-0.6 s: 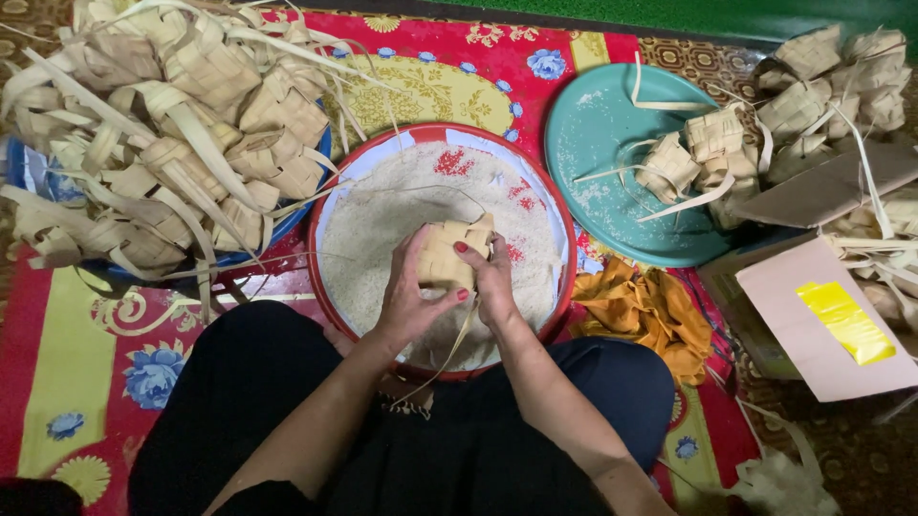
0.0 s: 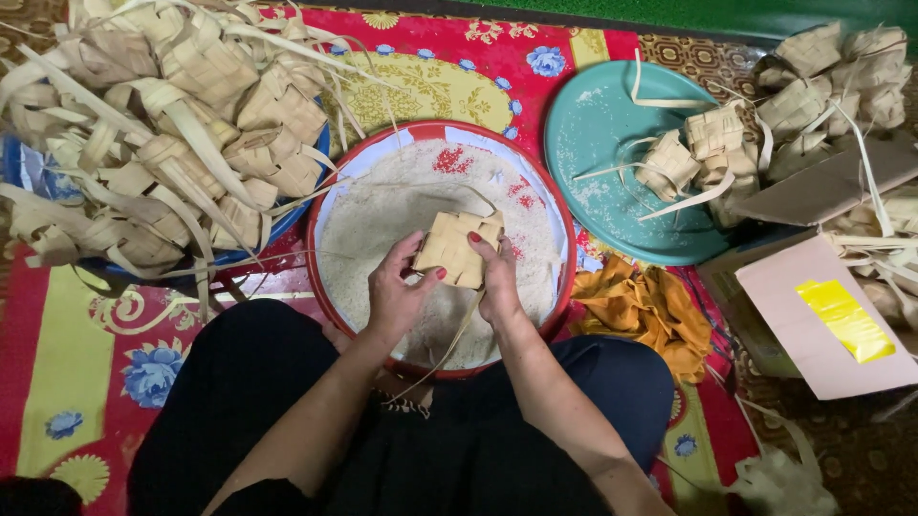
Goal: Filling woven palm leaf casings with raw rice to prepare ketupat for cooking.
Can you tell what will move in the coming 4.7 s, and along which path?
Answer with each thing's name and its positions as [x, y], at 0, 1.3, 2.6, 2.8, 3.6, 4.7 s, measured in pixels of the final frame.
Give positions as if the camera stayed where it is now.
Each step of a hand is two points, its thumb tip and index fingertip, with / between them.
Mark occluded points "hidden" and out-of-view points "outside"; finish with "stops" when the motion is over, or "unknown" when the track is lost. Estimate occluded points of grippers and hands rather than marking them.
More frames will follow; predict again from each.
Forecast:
right hand: [475, 233]/[486, 233] [485, 228]/[474, 239] [482, 231]/[471, 241] [481, 231]/[470, 241] [481, 233]/[469, 244] [479, 238]/[481, 245]

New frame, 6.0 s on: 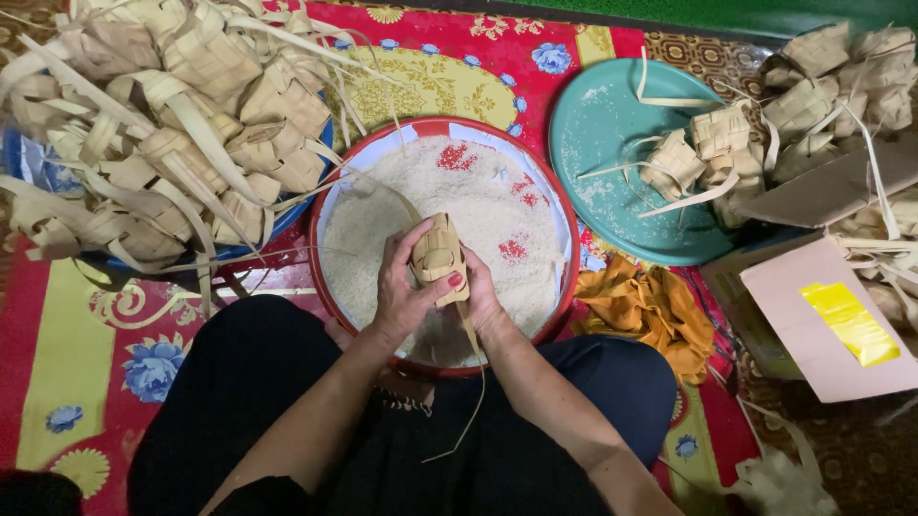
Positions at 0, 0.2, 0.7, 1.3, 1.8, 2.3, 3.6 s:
woven palm leaf ketupat casing: [439, 258] [438, 259] [449, 259] [453, 259] [459, 255] [447, 266] [447, 264]
left hand: [465, 278]/[430, 217] [463, 276]/[431, 218] [465, 287]/[446, 225] [464, 282]/[447, 226] [473, 290]/[452, 229] [481, 315]/[459, 240] [482, 308]/[444, 225]
right hand: [459, 244]/[440, 248] [460, 245]/[436, 249] [477, 241]/[455, 241] [484, 233]/[463, 236] [475, 246]/[456, 247] [465, 255]/[447, 254] [466, 260]/[448, 252]

